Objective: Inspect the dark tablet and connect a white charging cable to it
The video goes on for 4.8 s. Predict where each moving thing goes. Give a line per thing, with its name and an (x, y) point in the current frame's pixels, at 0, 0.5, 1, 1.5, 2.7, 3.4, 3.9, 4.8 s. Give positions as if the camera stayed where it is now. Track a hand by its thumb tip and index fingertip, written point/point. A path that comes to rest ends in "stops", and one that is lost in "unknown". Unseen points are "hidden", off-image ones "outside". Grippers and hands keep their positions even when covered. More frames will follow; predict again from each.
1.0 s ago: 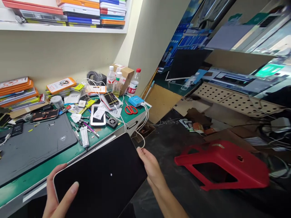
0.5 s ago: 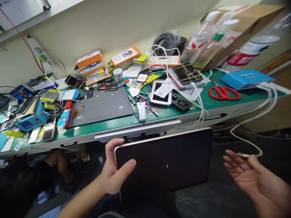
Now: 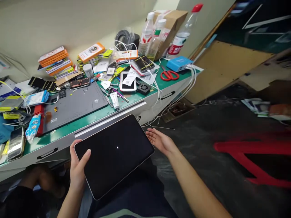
dark tablet: (114, 154) (134, 156) (142, 166) (148, 170) (147, 171) (139, 167) (136, 154) (137, 159)
white power adapter: hidden hidden hidden hidden hidden hidden (230, 76) (179, 87)
coiled white charging cable: hidden hidden hidden hidden hidden hidden (240, 48) (177, 68)
left hand: (91, 149)/(79, 141) (111, 149)/(105, 142) (123, 146)/(119, 139) (125, 147)/(123, 141) (124, 147)/(122, 141) (121, 144)/(119, 139) (120, 141)/(117, 136) (119, 143)/(117, 138)
right hand: (152, 127)/(148, 129) (161, 149)/(156, 150) (176, 160)/(165, 162) (171, 149)/(163, 152) (175, 155)/(169, 157) (173, 147)/(168, 150) (208, 134)/(199, 133) (190, 56)/(181, 71)

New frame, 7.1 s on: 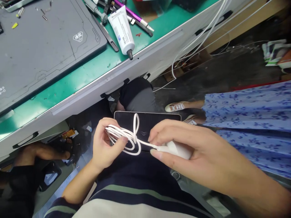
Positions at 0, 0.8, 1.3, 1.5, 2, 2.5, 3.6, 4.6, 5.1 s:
white power adapter: (177, 151) (150, 133) (132, 144) (124, 150) (126, 149) (129, 147) stops
coiled white charging cable: (127, 136) (120, 122) (118, 127) (115, 131) (112, 133) (113, 132) (112, 132) (110, 128) (109, 126)
left hand: (128, 137)/(118, 130) (141, 148)/(135, 126) (129, 159)/(133, 141) (119, 172)/(123, 156) (140, 156)/(118, 146) (139, 150)/(120, 145) (143, 155)/(118, 145) (140, 150)/(119, 145) (142, 152)/(119, 145)
right hand: (154, 149)/(156, 150) (146, 122)/(145, 114) unknown

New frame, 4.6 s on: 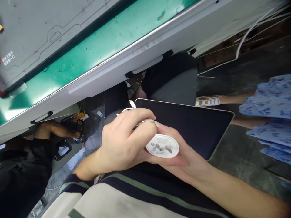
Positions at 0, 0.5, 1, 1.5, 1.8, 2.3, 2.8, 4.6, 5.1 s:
white power adapter: (162, 145) (162, 145) (153, 144) (129, 138) (132, 152) (128, 159) (97, 146) (74, 143) (88, 211)
coiled white charging cable: (136, 115) (135, 113) (146, 118) (145, 160) (155, 167) (144, 200) (129, 178) (123, 140) (118, 155)
left hand: (187, 152)/(150, 140) (187, 154)/(149, 139) (183, 168)/(147, 135) (108, 126)/(133, 129) (151, 177)/(143, 150) (141, 189)/(126, 155) (101, 147)/(113, 158) (66, 132)/(82, 151) (63, 205)/(80, 184)
right hand: (155, 121)/(143, 136) (155, 122)/(144, 137) (164, 124)/(143, 135) (154, 151)/(153, 149) (156, 155)/(154, 152) (142, 165)/(152, 179) (146, 171)/(143, 186) unknown

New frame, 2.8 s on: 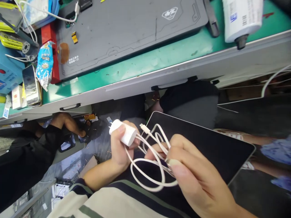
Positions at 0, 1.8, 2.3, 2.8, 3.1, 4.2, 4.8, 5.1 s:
white power adapter: (124, 133) (101, 128) (113, 177) (119, 184) (125, 191) (77, 139) (82, 150) (71, 136)
coiled white charging cable: (150, 162) (145, 136) (145, 141) (148, 137) (151, 141) (129, 133) (125, 142) (118, 149)
left hand: (130, 133)/(134, 147) (96, 118)/(105, 137) (103, 159)/(102, 160) unknown

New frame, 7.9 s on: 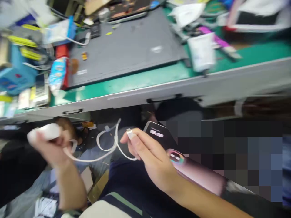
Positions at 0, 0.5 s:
white power adapter: (45, 133) (83, 133)
coiled white charging cable: (109, 147) (102, 160)
left hand: (43, 123)/(65, 137) (77, 126)/(86, 139)
right hand: (131, 136)/(122, 145) (90, 137)/(102, 151)

